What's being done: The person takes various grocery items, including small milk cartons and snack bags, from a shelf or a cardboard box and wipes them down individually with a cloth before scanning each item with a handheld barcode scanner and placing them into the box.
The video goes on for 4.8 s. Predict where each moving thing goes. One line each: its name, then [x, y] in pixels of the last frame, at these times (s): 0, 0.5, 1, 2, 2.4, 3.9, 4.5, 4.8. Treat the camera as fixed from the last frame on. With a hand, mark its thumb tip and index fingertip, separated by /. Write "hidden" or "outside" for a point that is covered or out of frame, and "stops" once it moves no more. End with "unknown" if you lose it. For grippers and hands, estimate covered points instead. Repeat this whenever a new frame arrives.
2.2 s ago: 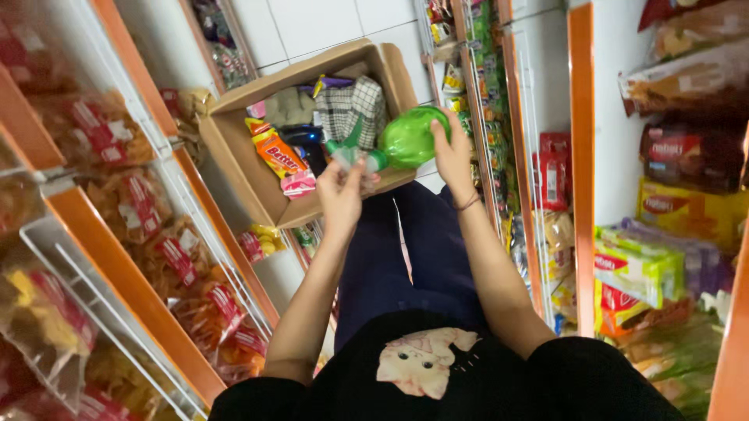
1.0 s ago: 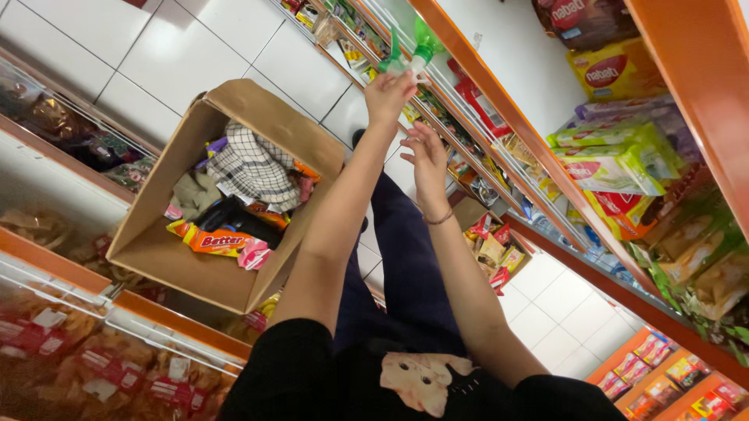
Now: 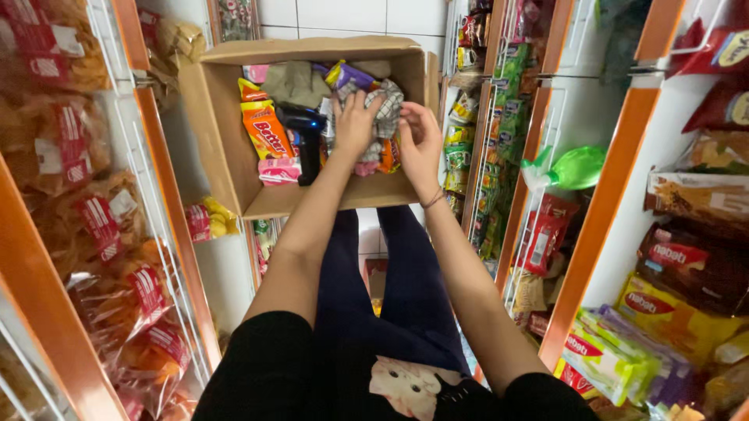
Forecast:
black and white checkered cloth: [372, 115] [272, 131] [262, 164] [214, 240] stops
olive green cloth: [295, 83] [295, 83] [295, 83] [253, 153] outside outside outside outside
pink and white Ultra Mimi Kids milk carton: hidden [354, 117] [364, 126] [383, 166] [346, 197] outside outside [214, 337]
left hand: [373, 119]/[386, 91] [285, 145]/[256, 121] [283, 118]/[255, 99] [259, 167]/[216, 131] [332, 406]/outside outside outside unknown
right hand: [401, 120]/[402, 106] [350, 120]/[346, 98] [371, 138]/[364, 112] [419, 171]/[352, 168] [355, 231]/[290, 193] outside outside [330, 410]/[230, 346]

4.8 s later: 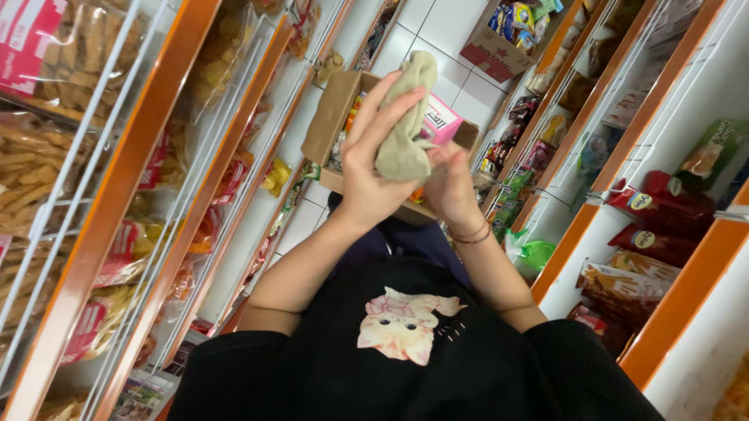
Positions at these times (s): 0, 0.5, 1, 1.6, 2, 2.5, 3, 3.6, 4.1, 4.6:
black and white checkered cloth: [367, 140] [367, 140] [367, 140] [352, 142] [371, 146] [470, 129] [503, 133] [522, 140] [525, 164] [561, 148]
olive green cloth: [405, 119] [455, 133] [424, 149] [417, 149] stops
pink and white Ultra Mimi Kids milk carton: [437, 123] [475, 139] [507, 103] [465, 143] [448, 149] hidden hidden [476, 161] [512, 115] [517, 96]
left hand: [434, 155]/[416, 95] [459, 142]/[453, 112] [425, 157]/[423, 141] [390, 156]/[374, 132] [358, 152]/[361, 128] [477, 190]/[475, 152] [473, 183]/[484, 149] [472, 142]/[478, 104] [487, 196]/[477, 166] [495, 178]/[510, 139]
right hand: [462, 159]/[411, 148] [500, 132]/[461, 106] [547, 101]/[507, 75] [479, 140]/[464, 126] [453, 138]/[439, 133] [462, 133]/[435, 116] [475, 150]/[452, 123] [506, 158]/[467, 116] [540, 116]/[528, 76] [544, 125]/[504, 91]

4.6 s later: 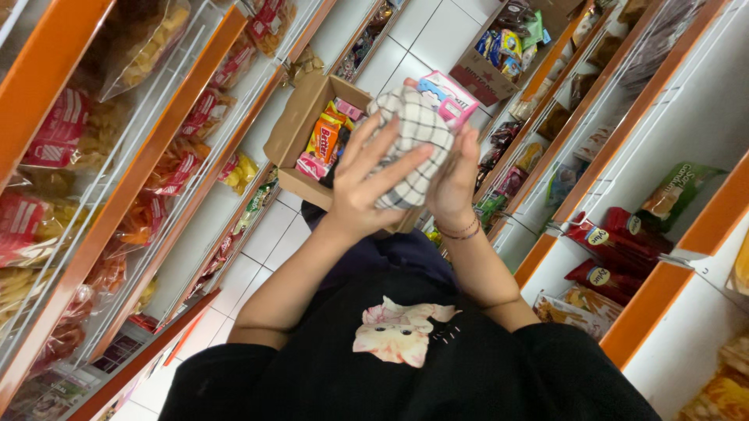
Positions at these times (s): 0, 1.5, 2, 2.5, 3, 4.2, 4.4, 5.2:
black and white checkered cloth: [408, 146] [327, 144] [346, 149] [346, 149] [346, 149] [346, 149] [346, 149] hidden
pink and white Ultra Mimi Kids milk carton: [446, 103] [405, 120] [406, 129] [398, 130] [446, 104] [431, 120] [409, 121] [142, 197]
black handheld barcode scanner: [348, 140] [348, 140] [351, 146] [345, 123] [372, 150] [334, 141] [335, 135] [308, 157]
left hand: [417, 188]/[424, 145] [345, 150]/[330, 126] [359, 170]/[337, 152] [362, 140]/[347, 122] [388, 191]/[380, 158] [328, 148]/[325, 135] [340, 151]/[328, 128] [146, 276]/[70, 236]
right hand: [468, 136]/[436, 97] [392, 140]/[421, 100] [395, 150]/[414, 118] [404, 144]/[430, 105] [465, 90]/[453, 62] [450, 128]/[444, 87] [415, 139]/[428, 85] [175, 228]/[143, 95]

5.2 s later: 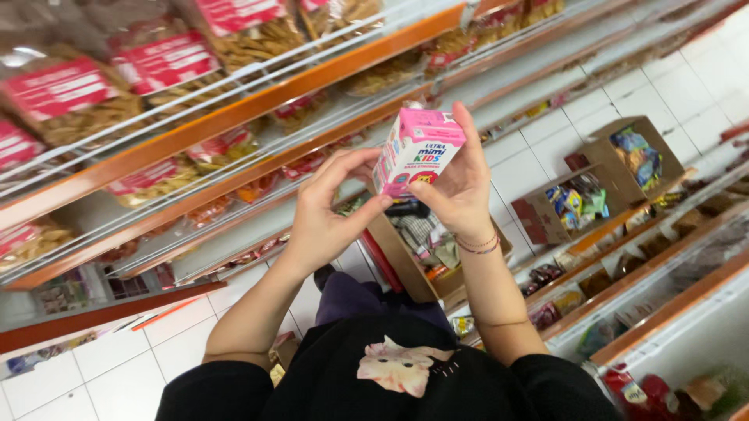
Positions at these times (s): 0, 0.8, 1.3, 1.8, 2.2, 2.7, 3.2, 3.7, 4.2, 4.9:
pink and white Ultra Mimi Kids milk carton: [417, 154] [1, 89] outside outside outside outside outside outside hidden hidden
left hand: [387, 201]/[379, 153] [31, 153]/outside outside outside outside outside outside [250, 143]/[243, 118] [383, 198]/[390, 189] [440, 233]/[451, 227]
right hand: [411, 184]/[456, 105] [120, 136]/[53, 33] outside outside outside outside outside [274, 88]/[278, 71] [446, 183]/[449, 176] [462, 248]/[463, 245]

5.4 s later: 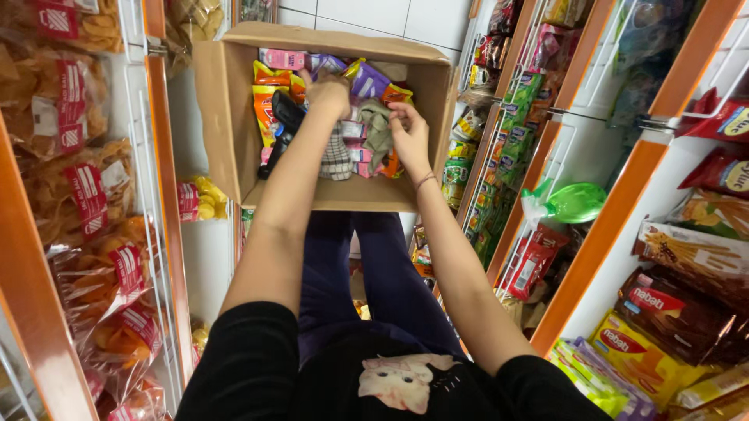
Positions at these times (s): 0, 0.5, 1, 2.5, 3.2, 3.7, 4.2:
pink Ultra Milk carton: hidden [359, 103] [320, 254] outside outside outside outside
left hand: [342, 109]/[339, 89] [349, 118]/[346, 108] [342, 326]/[268, 324] outside unknown
right hand: [390, 115]/[387, 104] [385, 112]/[378, 98] [348, 274]/[321, 191] outside unknown

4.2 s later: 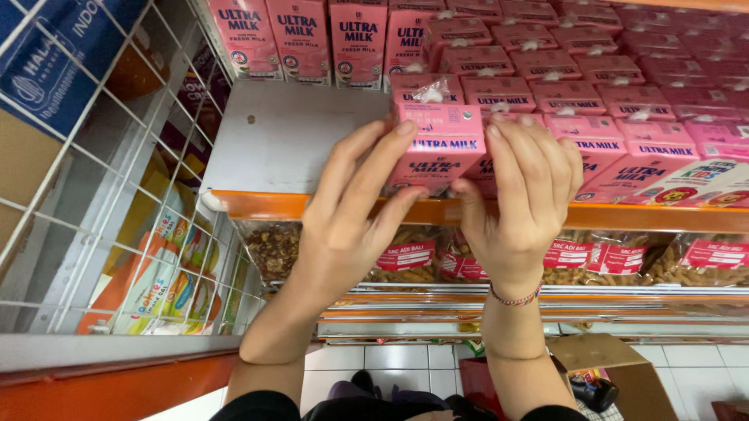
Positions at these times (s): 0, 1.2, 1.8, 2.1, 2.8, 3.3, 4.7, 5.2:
pink Ultra Milk carton: [435, 146] [427, 149] [395, 142] hidden hidden hidden hidden hidden
small pink milk carton: [609, 376] [609, 376] [609, 376] [609, 376] [609, 376] [609, 376] [595, 366] [589, 359]
left hand: [420, 187]/[405, 129] [412, 183]/[406, 138] [554, 304]/[570, 295] [663, 376]/[687, 368] outside/[642, 420] [606, 396]/[599, 393] [583, 363]/[590, 391] [574, 375]/[578, 382]
right hand: [451, 170]/[494, 129] [444, 169]/[469, 135] [578, 305]/[605, 287] [680, 365]/[699, 354] outside outside outside outside

